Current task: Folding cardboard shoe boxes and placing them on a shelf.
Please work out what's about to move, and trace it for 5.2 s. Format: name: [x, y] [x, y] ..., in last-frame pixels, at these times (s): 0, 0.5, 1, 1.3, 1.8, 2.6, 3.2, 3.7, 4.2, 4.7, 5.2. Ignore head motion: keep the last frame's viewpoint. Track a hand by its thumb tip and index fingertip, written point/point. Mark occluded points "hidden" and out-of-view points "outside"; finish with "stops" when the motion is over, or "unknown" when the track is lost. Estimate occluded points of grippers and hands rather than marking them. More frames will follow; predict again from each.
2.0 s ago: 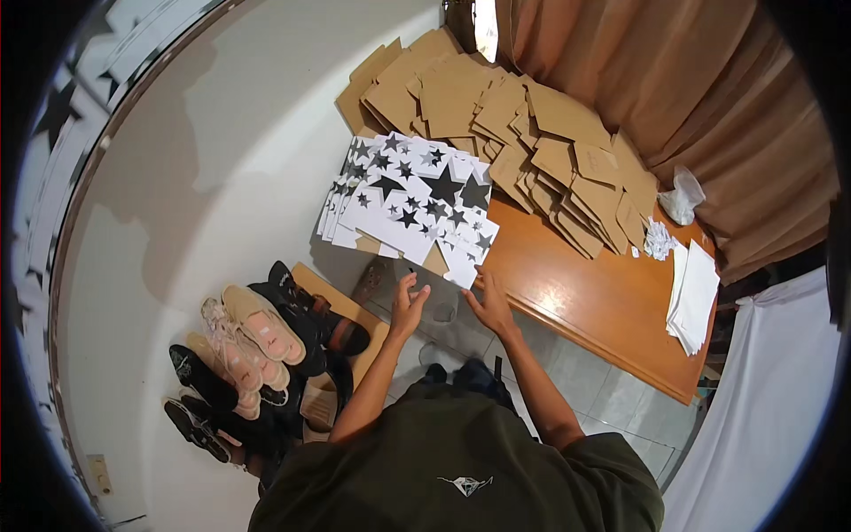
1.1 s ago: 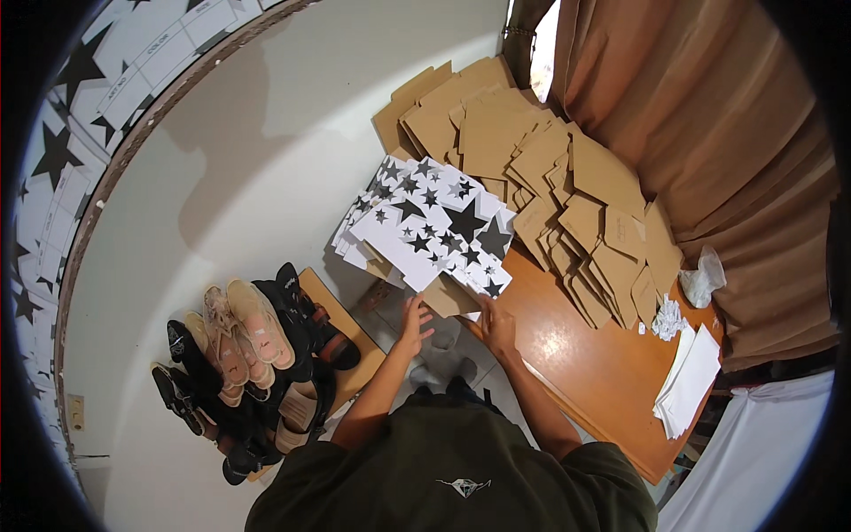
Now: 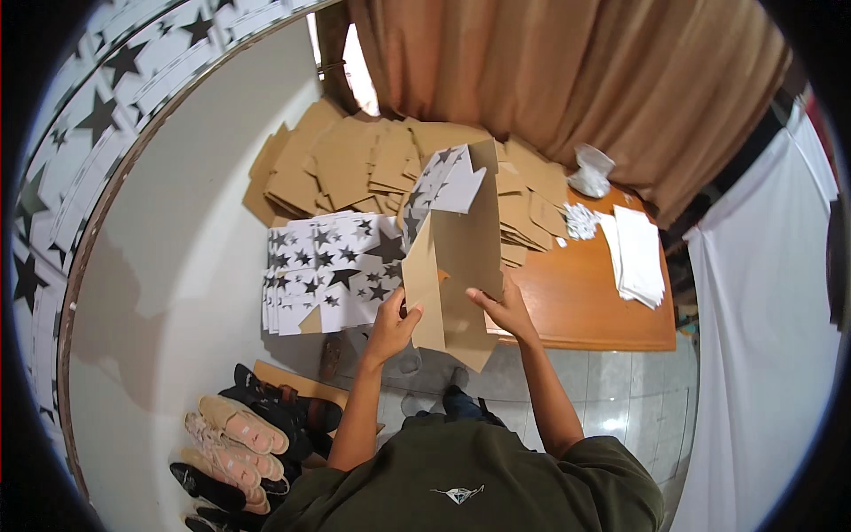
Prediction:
star-patterned cardboard shoe box: [455, 253] [561, 286] [626, 303] [635, 294] [611, 264] [599, 268] [607, 266] [600, 264] stops
left hand: [418, 304]/[419, 289] [513, 295]/[518, 274] [606, 291]/[609, 268] [610, 283]/[611, 265] [582, 253]/[581, 237] [575, 266]/[569, 241] [587, 270]/[578, 238] [587, 271]/[582, 238] [597, 262]/[581, 238] [598, 271]/[586, 248] [584, 274]/[583, 250]
right hand: [473, 289]/[481, 261] [596, 326]/[592, 310] [647, 329]/[617, 319] unknown

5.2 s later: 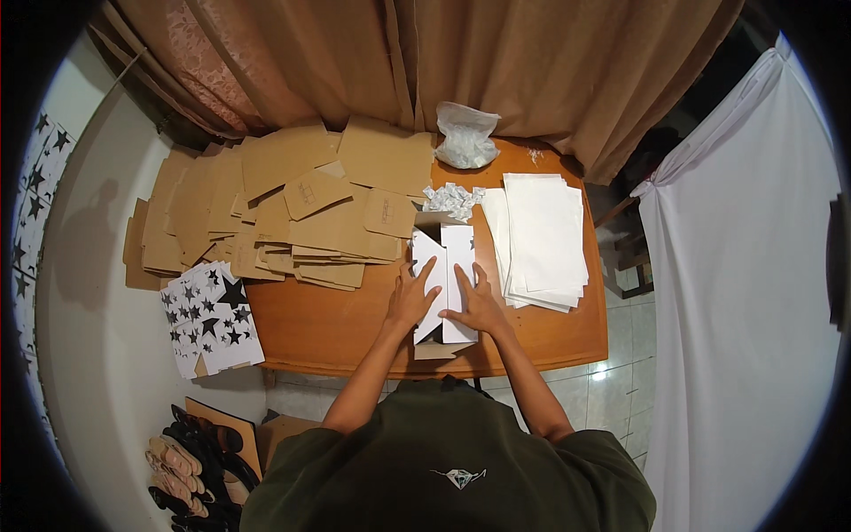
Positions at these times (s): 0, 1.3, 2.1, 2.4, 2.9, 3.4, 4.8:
left hand: [437, 288]/[432, 257] [424, 331]/[443, 319] [419, 320]/[431, 308] [425, 317]/[431, 307] [436, 295]/[426, 271] [428, 225]/[436, 202] [415, 260]/[431, 253]
right hand: [440, 318]/[461, 266] [441, 298]/[461, 272] [442, 297]/[459, 271] [436, 297]/[457, 270] [444, 278]/[456, 261] [430, 274]/[449, 244] [437, 276]/[450, 248]

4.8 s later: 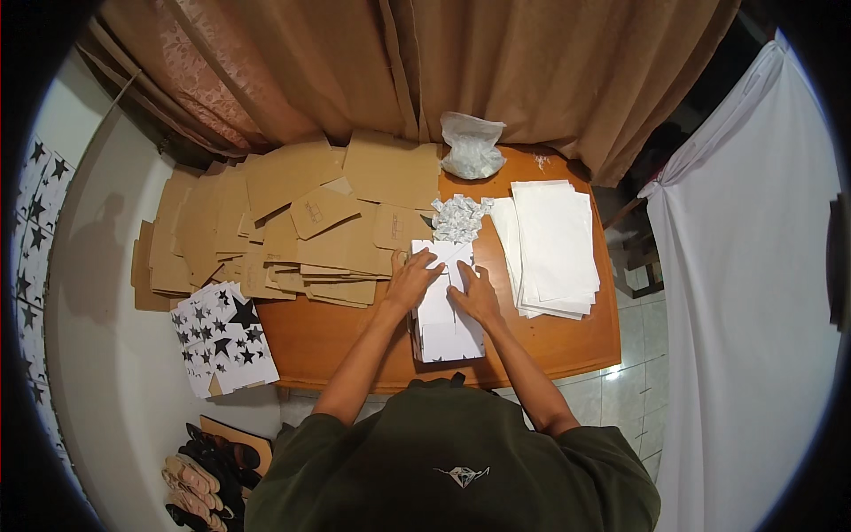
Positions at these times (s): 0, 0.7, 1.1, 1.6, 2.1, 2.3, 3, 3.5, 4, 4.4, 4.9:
star-patterned cardboard shoe box: [445, 301] [446, 303] [452, 298] [482, 223] [462, 279] [463, 286] [462, 288] [468, 276] [449, 298] stops
left hand: [428, 274]/[444, 267] [432, 279]/[436, 257] [435, 276]/[414, 260] [454, 275]/[408, 218] [454, 340]/[428, 298] [456, 361]/[435, 318] [418, 251]/[413, 241] [412, 282]/[399, 275] [408, 321]/[395, 317] [382, 300]/[379, 291] [395, 269]/[397, 265]
right hand: [450, 290]/[462, 261] [448, 288]/[466, 259] [460, 276]/[482, 255] [517, 246]/[528, 224] [490, 325]/[500, 307] [492, 333]/[501, 313] [494, 340]/[495, 331] [517, 301]/[528, 286] [502, 302]/[506, 287] [509, 293]/[521, 272] [505, 262]/[503, 257]

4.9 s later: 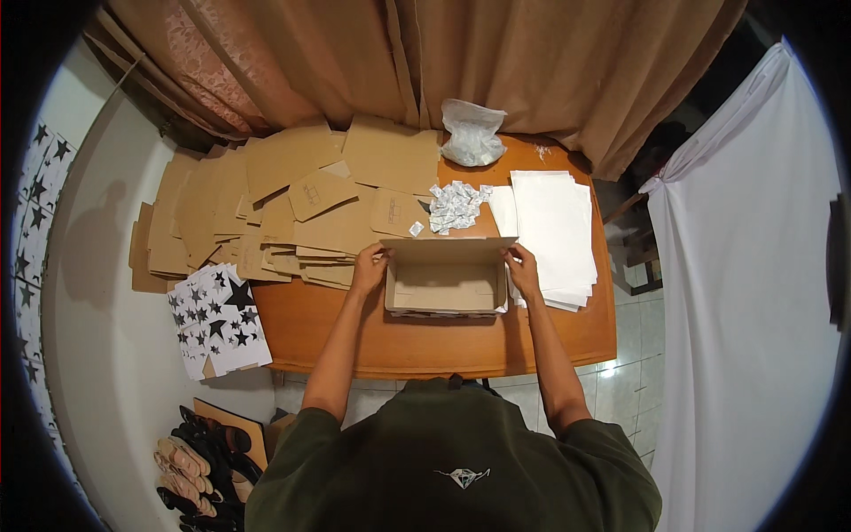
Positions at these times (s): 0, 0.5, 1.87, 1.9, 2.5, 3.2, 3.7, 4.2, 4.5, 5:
star-patterned cardboard shoe box: [447, 278] [448, 278] [447, 267] [448, 267] [447, 267] [447, 260] [453, 258] stops
white tissue paper sheet: [552, 233] [552, 233] [552, 233] [552, 233] [552, 233] [552, 233] [552, 233] [552, 233] [555, 235] [572, 236]
left hand: [392, 254]/[394, 249] [399, 243]/[392, 252] [407, 312]/[395, 287] [408, 312]/[396, 287] [398, 304]/[395, 290] [400, 293]/[391, 278] [525, 283]/[522, 274] [543, 290]/[534, 265] [540, 289]/[539, 276] [547, 262]/[553, 258]
right hand: [502, 251]/[500, 245] [496, 244]/[499, 256] [499, 287]/[502, 274] [500, 287]/[502, 274] [490, 301]/[503, 274] [509, 304]/[523, 284] [565, 291]/[575, 275] [563, 282]/[571, 261] [560, 286]/[570, 264] [602, 257]/[591, 257]

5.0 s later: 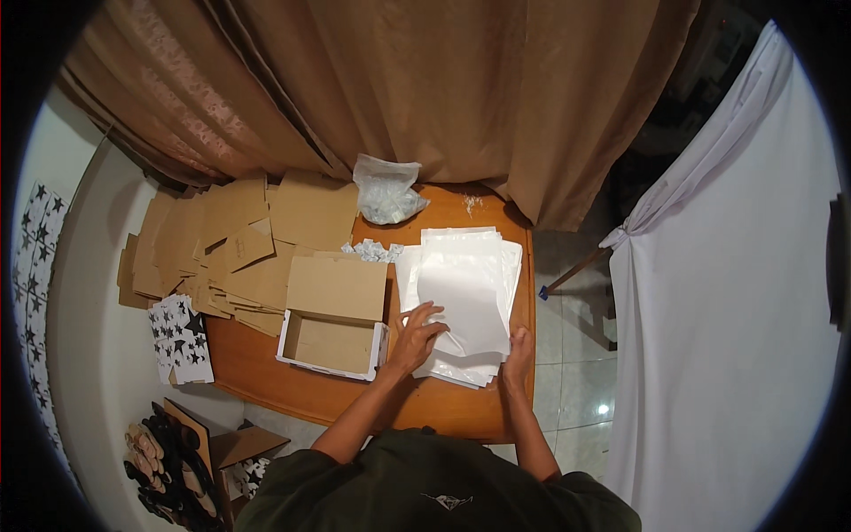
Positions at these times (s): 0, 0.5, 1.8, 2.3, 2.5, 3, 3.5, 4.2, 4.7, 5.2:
white tissue paper sheet: [464, 310] [415, 359] [321, 340] [322, 342] [319, 352] [297, 353] [321, 359] [330, 362] [329, 362] [286, 371]
left hand: [437, 334]/[444, 331] [354, 379]/[368, 380] [297, 313]/[293, 302] [301, 333]/[298, 322] [298, 346]/[293, 332] [315, 362]/[316, 340] [334, 374]/[338, 339] [332, 364]/[349, 338] [333, 374]/[347, 338] [314, 290]/[315, 275]
right hand: [519, 330]/[514, 325] [501, 313]/[467, 307] [414, 350]/[419, 348] [406, 353]/[417, 350] [407, 360]/[417, 361] [359, 357]/[355, 336] [369, 358]/[358, 336] [375, 359]/[363, 337] [375, 361]/[365, 339] [348, 304]/[350, 288]

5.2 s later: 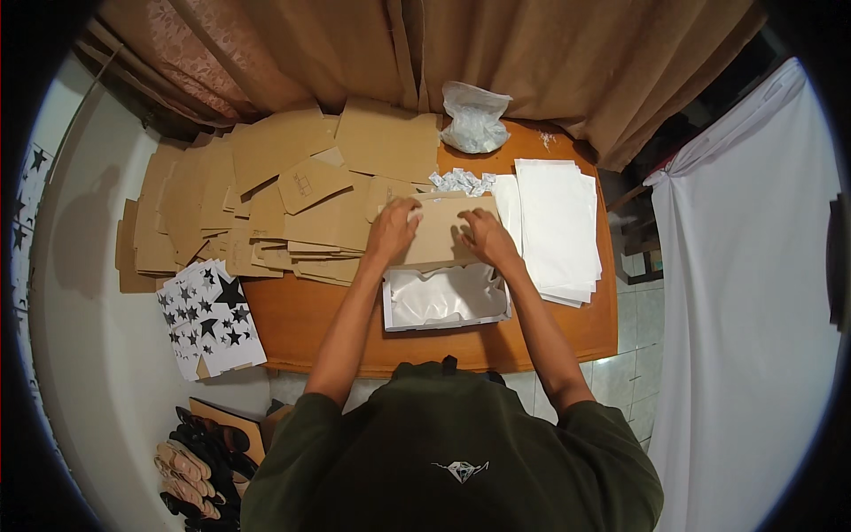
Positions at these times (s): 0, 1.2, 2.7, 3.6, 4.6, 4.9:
star-patterned cardboard shoe box: [444, 270] [444, 270] [444, 270] [425, 310] [420, 290] [429, 284]
small silica gel packet: hidden hidden [465, 183] [414, 332] stops
left hand: [420, 223]/[418, 207] [444, 201]/[438, 191] [462, 205]/[459, 195] [375, 316]/[367, 300] [382, 226]/[371, 202] [411, 233]/[406, 195]
right hand: [462, 235]/[462, 217] [474, 205]/[473, 195] [474, 202]/[476, 195] [486, 302]/[487, 284] [465, 230]/[477, 196] [446, 241]/[451, 189]

